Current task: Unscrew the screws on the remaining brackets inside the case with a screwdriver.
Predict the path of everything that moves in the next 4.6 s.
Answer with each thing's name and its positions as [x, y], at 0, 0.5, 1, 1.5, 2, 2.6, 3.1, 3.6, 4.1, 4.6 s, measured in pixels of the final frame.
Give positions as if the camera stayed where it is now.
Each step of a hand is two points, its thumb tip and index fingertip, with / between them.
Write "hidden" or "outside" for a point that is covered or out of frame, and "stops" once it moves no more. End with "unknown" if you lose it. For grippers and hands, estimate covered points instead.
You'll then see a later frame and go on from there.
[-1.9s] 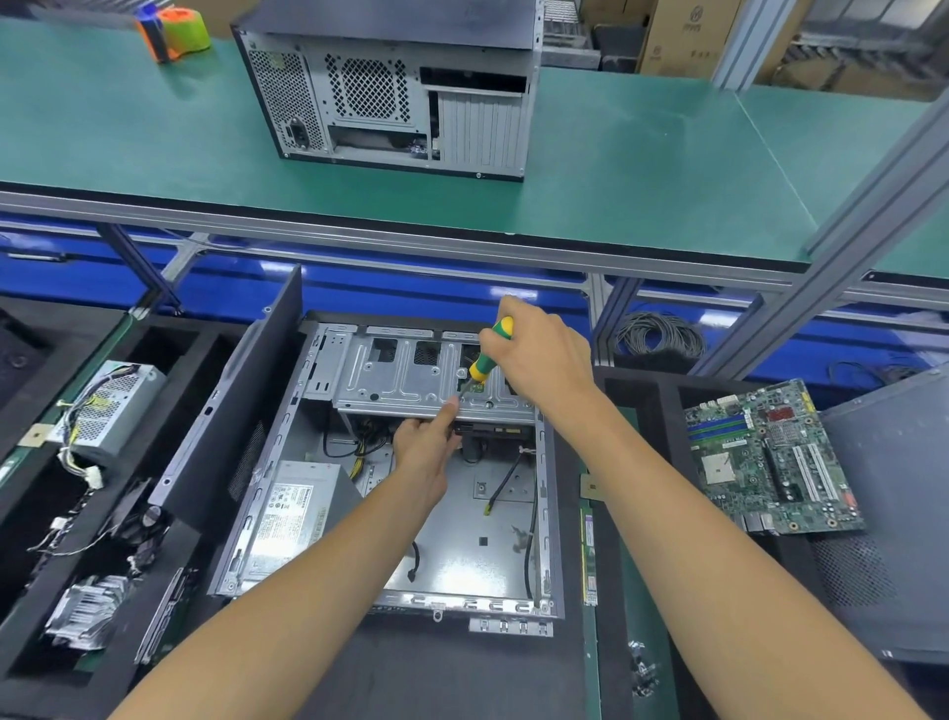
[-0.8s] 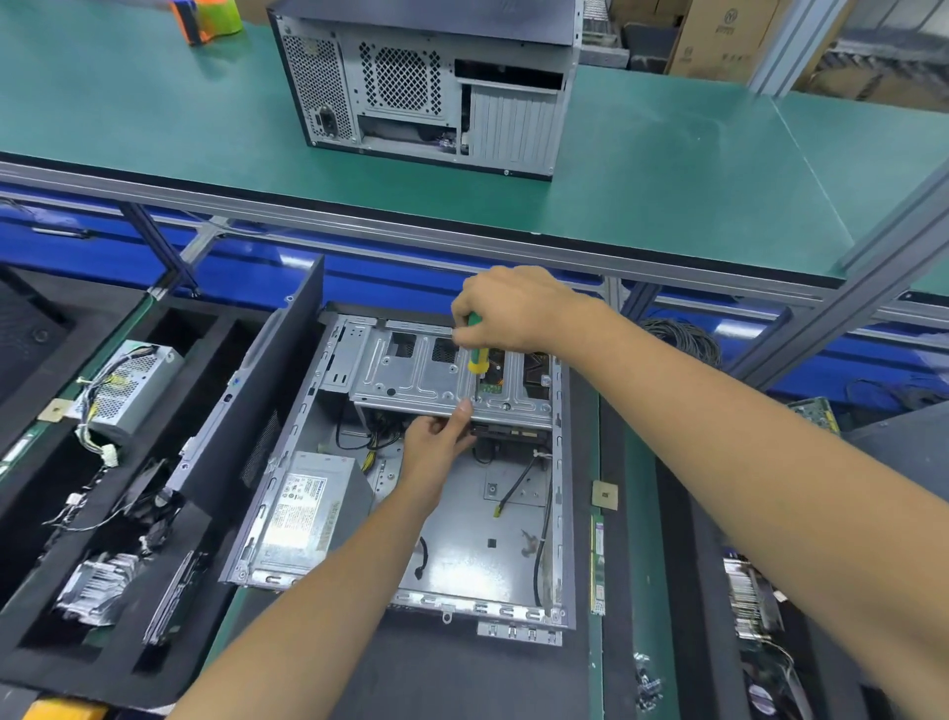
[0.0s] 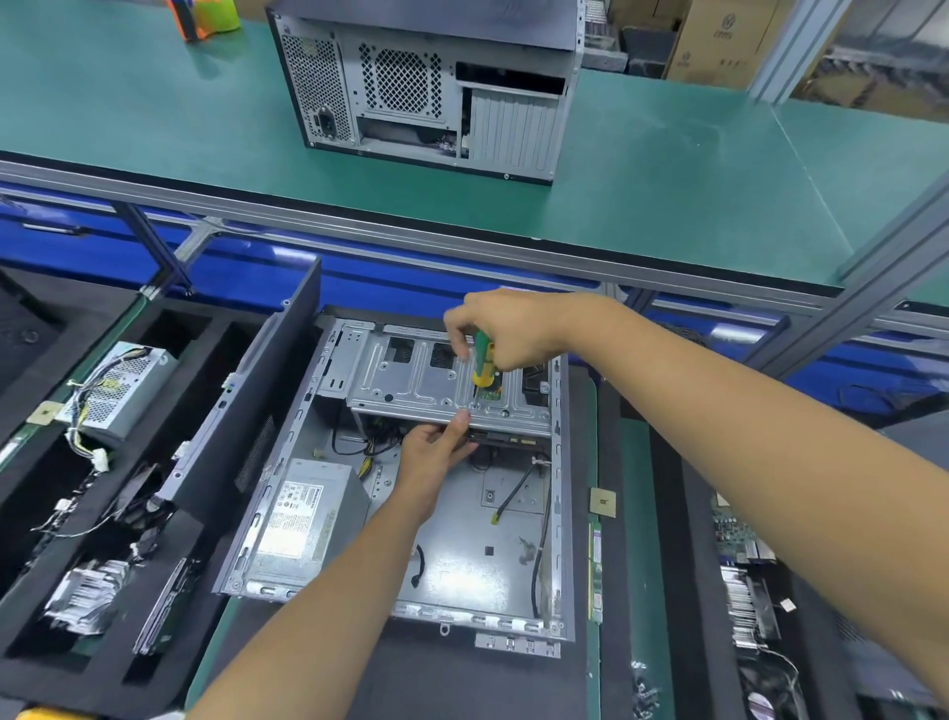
right hand: [499, 360]/[471, 361] [484, 337]/[492, 332] [478, 313]/[492, 311] [478, 349]/[460, 331] [461, 345]/[473, 336] [465, 317]/[477, 317] [459, 335]/[479, 326] [464, 356]/[457, 347] [473, 347]/[460, 363] [469, 340]/[464, 347]

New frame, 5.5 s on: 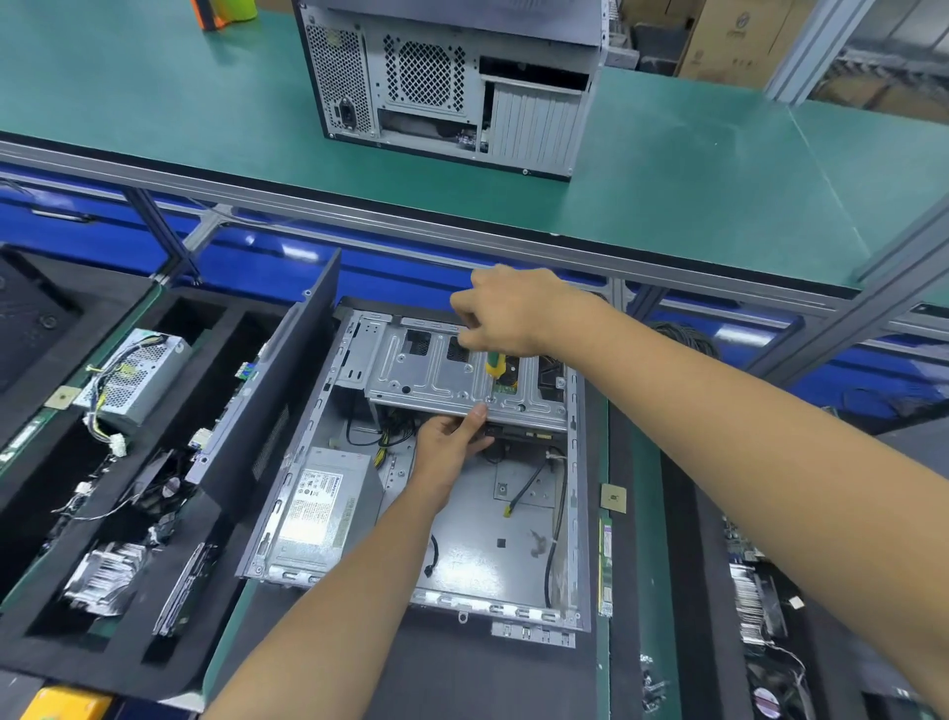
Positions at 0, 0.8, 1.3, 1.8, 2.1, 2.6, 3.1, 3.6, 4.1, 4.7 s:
left hand: [484, 408]/[488, 422] [484, 409]/[488, 422] [483, 408]/[485, 421] [485, 410]/[439, 392] [482, 400]/[488, 385] stops
right hand: [465, 337]/[478, 327] [497, 321]/[498, 318] [473, 307]/[497, 308] [521, 334]/[494, 329] [530, 339]/[477, 327] [473, 313]/[472, 310] [472, 301]/[488, 303] [473, 315]/[494, 310] [485, 336]/[492, 324] [480, 334]/[491, 319]

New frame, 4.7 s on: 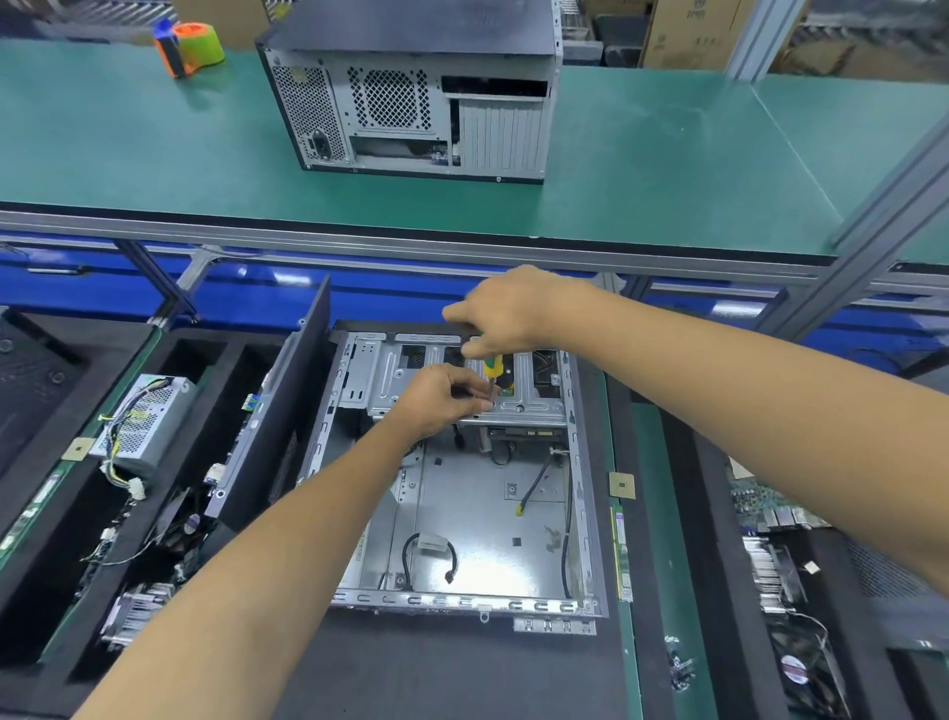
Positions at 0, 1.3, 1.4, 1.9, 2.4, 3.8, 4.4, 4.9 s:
green and yellow screwdriver: [492, 365] [493, 364] [491, 363] [491, 364] [501, 361] [551, 362] [633, 456] [732, 523]
left hand: [487, 409]/[489, 396] [487, 408]/[489, 394] [487, 409]/[491, 396] [488, 410]/[491, 397] [480, 407]/[487, 386] [479, 384]/[482, 383] [549, 436]/[547, 429] [712, 663]/[711, 649]
right hand: [470, 343]/[479, 327] [465, 330]/[479, 318] [476, 325]/[475, 322] [490, 342]/[474, 334] [497, 340]/[497, 333] [580, 358]/[589, 355] [617, 477]/[654, 482] [725, 556]/[757, 553]

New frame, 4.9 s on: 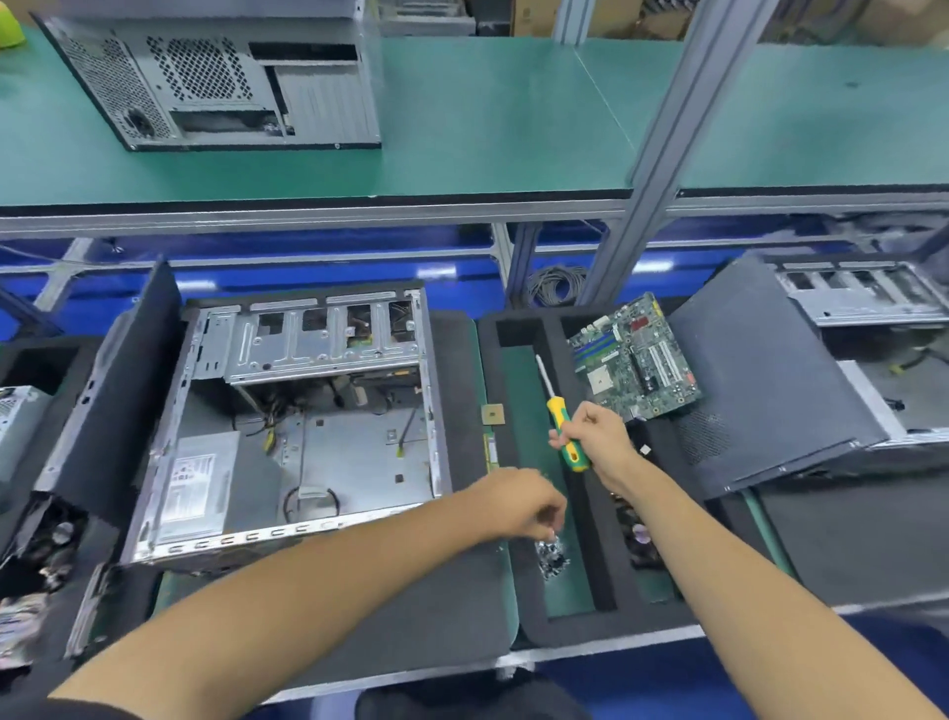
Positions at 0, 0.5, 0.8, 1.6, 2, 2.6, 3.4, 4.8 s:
green and yellow screwdriver: [560, 419] [569, 432] [562, 421] [442, 287] [424, 288] [404, 272] [399, 276] [397, 277]
left hand: [551, 532]/[552, 522] [568, 560]/[577, 550] [568, 523]/[572, 514] [395, 349]/[391, 330] [409, 335]/[414, 327] [404, 311]/[408, 310] [403, 311]/[402, 312] [410, 325]/[405, 316]
right hand: [560, 448]/[578, 436] [571, 461]/[590, 447] [575, 440]/[591, 428] [445, 260]/[452, 252] [422, 262]/[427, 255] [395, 248]/[402, 237] [383, 245]/[397, 235] [409, 254]/[391, 268]

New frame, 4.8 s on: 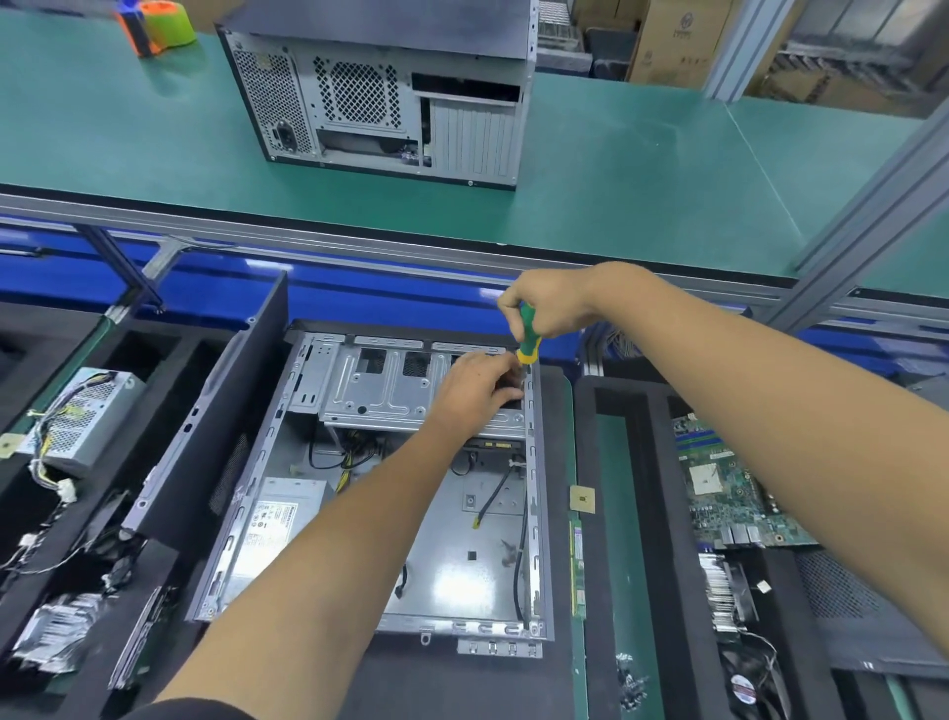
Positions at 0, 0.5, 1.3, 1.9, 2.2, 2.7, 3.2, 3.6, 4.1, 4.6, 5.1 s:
right hand: [546, 324]/[523, 337] [543, 321]/[538, 320] [546, 321]/[527, 322] [530, 308]/[525, 305] [520, 316]/[523, 309] [537, 328]/[520, 325] [525, 304]/[537, 305] [537, 326]/[533, 306] [545, 325]/[519, 317] [512, 314]/[531, 315] [525, 337]/[529, 317]

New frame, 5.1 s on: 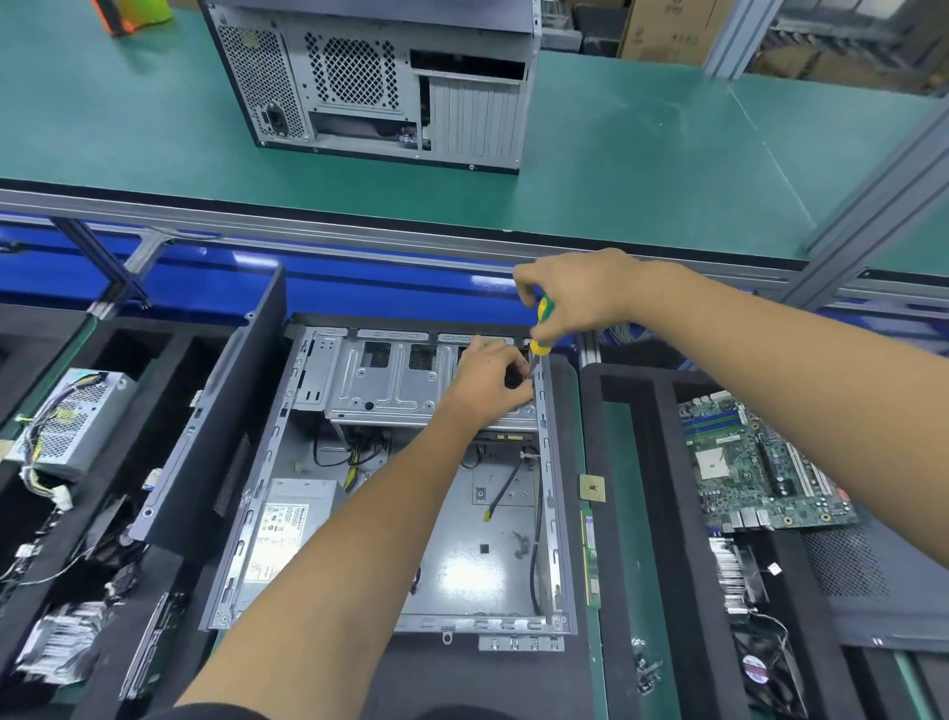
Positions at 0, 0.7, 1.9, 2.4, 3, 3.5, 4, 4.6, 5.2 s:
green and yellow screwdriver: [541, 340] [550, 340] [539, 338] [538, 337] [537, 333] [561, 325] [614, 378] [723, 515] [745, 547]
left hand: [528, 383]/[523, 375] [529, 381]/[524, 376] [530, 380]/[525, 375] [530, 379]/[523, 374] [530, 370]/[521, 366] [524, 369]/[519, 363] [551, 388]/[542, 385] [677, 664]/[682, 655] [666, 635]/[690, 628]
right hand: [539, 327]/[543, 306] [544, 300]/[557, 292] [534, 298]/[540, 296] [540, 324]/[531, 312] [536, 311]/[534, 307] [564, 308]/[568, 293] [639, 358]/[651, 356] [743, 489]/[742, 481] [759, 519]/[770, 513]

